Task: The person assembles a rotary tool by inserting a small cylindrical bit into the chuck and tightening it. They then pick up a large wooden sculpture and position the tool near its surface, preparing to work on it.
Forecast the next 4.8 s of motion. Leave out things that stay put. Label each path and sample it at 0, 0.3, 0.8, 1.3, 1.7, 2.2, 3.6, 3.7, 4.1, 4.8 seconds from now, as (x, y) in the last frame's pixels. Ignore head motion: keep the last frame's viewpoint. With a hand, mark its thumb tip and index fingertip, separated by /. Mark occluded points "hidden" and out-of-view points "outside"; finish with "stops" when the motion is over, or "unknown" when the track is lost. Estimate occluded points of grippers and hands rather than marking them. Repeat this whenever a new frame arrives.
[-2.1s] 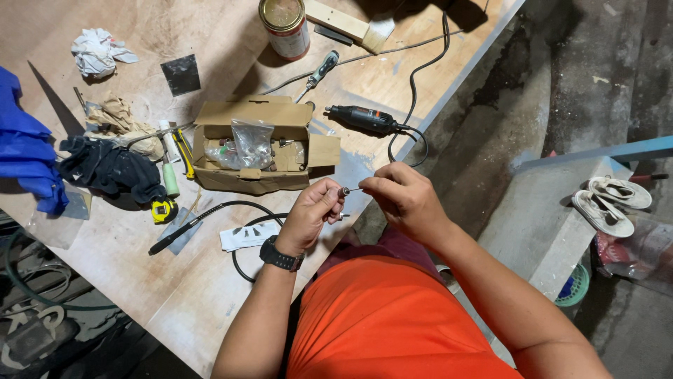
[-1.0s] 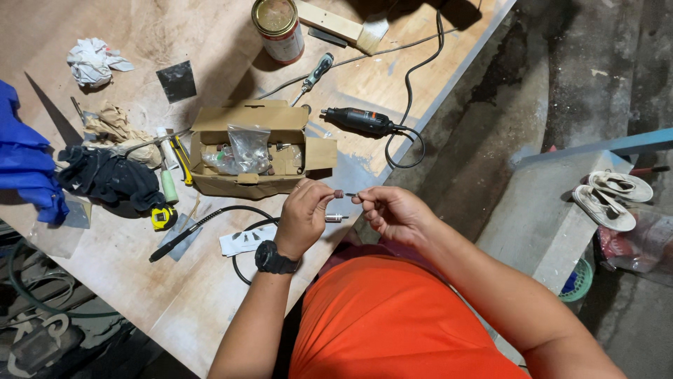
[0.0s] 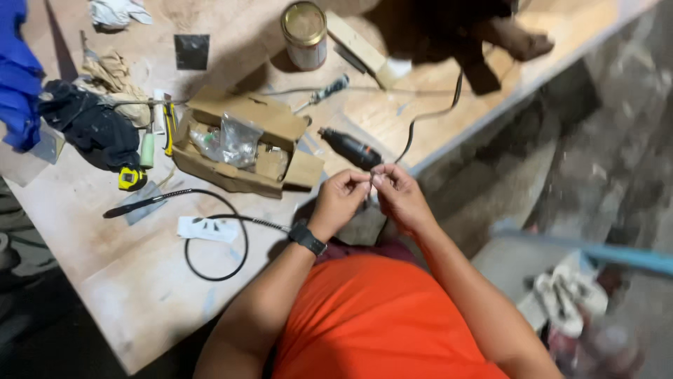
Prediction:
black corded rotary tool: (352, 149) (356, 150) (363, 152) (368, 147) (359, 141) (350, 144) (361, 153) stops
small cylindrical sanding bit: (371, 177) (411, 149) (415, 116) (381, 99) (369, 100) (362, 104) (378, 105) stops
left hand: (367, 183)/(370, 173) (362, 141)/(340, 137) (373, 159)/(361, 143) (366, 133)/(379, 140) (362, 130)/(370, 144) (354, 131)/(364, 144) (368, 137)/(376, 152) stops
right hand: (375, 177)/(375, 171) (415, 151)/(410, 148) (419, 120)/(414, 116) (391, 93)/(384, 83) (371, 99)/(366, 86) (362, 119)/(347, 109) (367, 119)/(364, 113) (366, 124)/(374, 119) stops

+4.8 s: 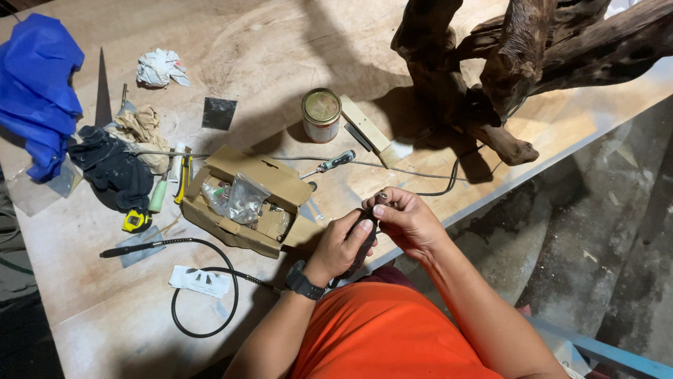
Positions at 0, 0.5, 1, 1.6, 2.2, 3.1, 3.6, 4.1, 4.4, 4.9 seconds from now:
black corded rotary tool: (360, 241) (344, 241) (343, 240) (341, 242) (346, 239) (341, 225) (345, 246) (351, 251) (351, 250) (339, 245)
small cylindrical sanding bit: (382, 196) (355, 181) (362, 181) (362, 184) (369, 187) (358, 196) (362, 219) (372, 237) stops
small flat metal wrench: hidden hidden (373, 218) hidden hidden hidden (395, 209) (394, 219) (393, 218) (386, 230)
left hand: (371, 220)/(376, 238) (348, 204)/(361, 217) (353, 199)/(363, 223) (350, 201)/(364, 233) (358, 207)/(361, 225) (350, 217)/(352, 221) (352, 237)/(360, 249) (358, 250)/(365, 262) (359, 250)/(362, 261) (353, 246)/(363, 240)
right hand: (368, 209)/(374, 208) (373, 218)/(370, 196) (379, 204)/(370, 193) (374, 198)/(358, 189) (377, 197)/(368, 196) (376, 209)/(367, 207) (388, 213)/(386, 203) (389, 226)/(384, 216) (384, 226)/(381, 218) (395, 228)/(394, 231)

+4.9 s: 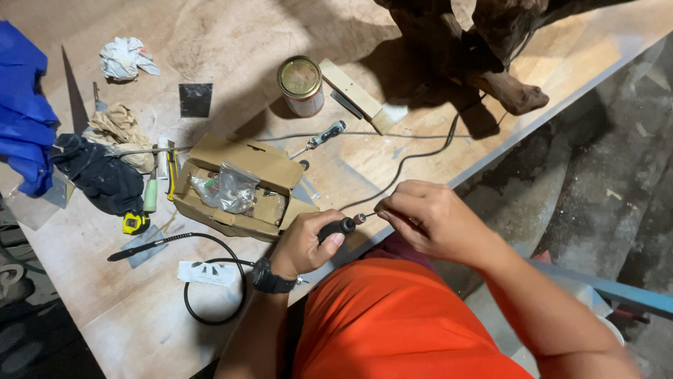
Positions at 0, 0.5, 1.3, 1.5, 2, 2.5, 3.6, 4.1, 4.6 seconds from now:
black corded rotary tool: (329, 232) (329, 231) (328, 227) (329, 226) (331, 221) (325, 225) (338, 232) (341, 227) (343, 220)
small cylindrical sanding bit: (360, 219) (361, 221) (358, 214) (359, 213) (360, 207) (349, 212) (356, 226) (360, 218) (365, 199)
small flat metal wrench: (372, 214) (375, 215) (371, 208) (372, 207) (373, 201) (384, 191) hidden hidden hidden
left hand: (343, 232)/(354, 223) (344, 233)/(354, 225) (342, 231)/(347, 218) (344, 230)/(342, 213) (347, 226)/(338, 201) (343, 231)/(337, 210) (349, 242)/(352, 219) (354, 235)/(355, 216) (359, 220)/(355, 220)
right hand: (381, 212)/(381, 214) (381, 211)/(382, 219) (380, 202)/(382, 216) (384, 200)/(386, 215) (386, 195)/(385, 207) (396, 186)/(393, 199) (354, 235)/(352, 222) (356, 226)/(357, 214) (363, 206)/(363, 194)

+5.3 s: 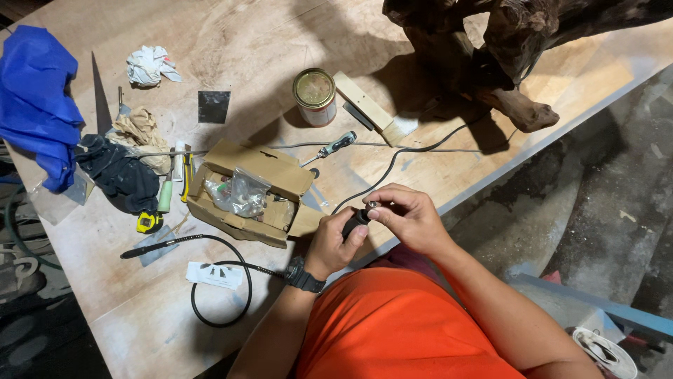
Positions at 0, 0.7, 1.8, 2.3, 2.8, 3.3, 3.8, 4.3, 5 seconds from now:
black corded rotary tool: (351, 225) (336, 225) (292, 256) (391, 193) (506, 188) (603, 182) (605, 164) (594, 80) (469, 46)
small cylindrical sanding bit: (371, 205) (339, 188) (245, 236) (372, 148) (565, 126) (663, 112) (601, 89) outside outside
left hand: (366, 222)/(363, 229) (341, 211)/(348, 217) (256, 248)/(282, 236) (361, 195)/(367, 183) (442, 258)/(438, 262) (398, 198)/(391, 166) (506, 214)/(501, 197) (459, 104)/(455, 88) (466, 48)/(454, 27)
right hand: (366, 214)/(365, 202) (367, 193)/(360, 177) (306, 218)/(306, 215) (384, 212)/(385, 195) (507, 188)/(487, 176) (598, 185)/(588, 183) (603, 176)/(592, 172) (599, 109)/(572, 99) (489, 73)/(454, 46)

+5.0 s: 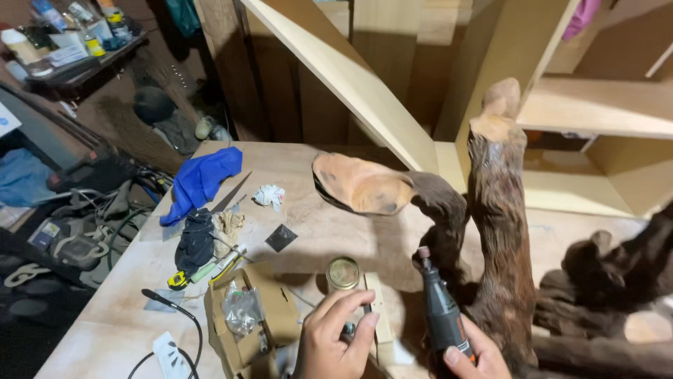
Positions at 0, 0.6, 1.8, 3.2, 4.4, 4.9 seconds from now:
black corded rotary tool: (444, 319) (356, 353) outside outside outside outside
small cylindrical sanding bit: (424, 253) (330, 302) (367, 359) (323, 307) (310, 330) (310, 338)
flat paintbrush: (404, 355) hidden (406, 353) (498, 281) (391, 160) (405, 149)
left hand: (373, 312)/(374, 296) (359, 346)/(366, 342) outside outside outside outside
right hand: (446, 350)/(438, 311) outside/(364, 338) (422, 366)/(419, 348) (481, 257)/(497, 248) (357, 173)/(364, 160) (396, 148)/(396, 130)

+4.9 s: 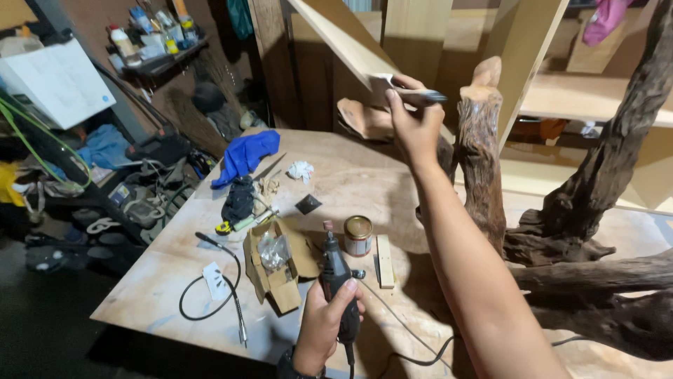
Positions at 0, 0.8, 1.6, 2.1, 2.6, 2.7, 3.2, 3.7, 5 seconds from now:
black corded rotary tool: (339, 286) (347, 286) (352, 278) (353, 271) (373, 255) (371, 255) (366, 256) (365, 264) (362, 280)
small cylindrical sanding bit: (327, 224) (337, 222) (355, 218) (357, 214) (380, 205) (378, 206) (374, 206) (373, 212) (369, 223)
flat paintbrush: (397, 91) (389, 118) (418, 109) (521, 36) (498, 71) (515, 61) (517, 66) (449, 109) (465, 107)
left hand: (353, 280)/(354, 288) (361, 279)/(360, 282) (367, 271)/(362, 271) (366, 266)/(363, 270) (385, 255)/(386, 255) (383, 256)/(382, 256) (377, 256)/(376, 260) (377, 262)/(374, 265) (372, 276)/(378, 264)
right hand: (392, 91)/(393, 79) (403, 132)/(373, 112) (407, 113)/(404, 102) (511, 37)/(514, 25) (496, 83)/(491, 68) (523, 77)/(520, 69) (501, 93)/(512, 58) (443, 107)/(423, 104) (453, 109)/(462, 108)

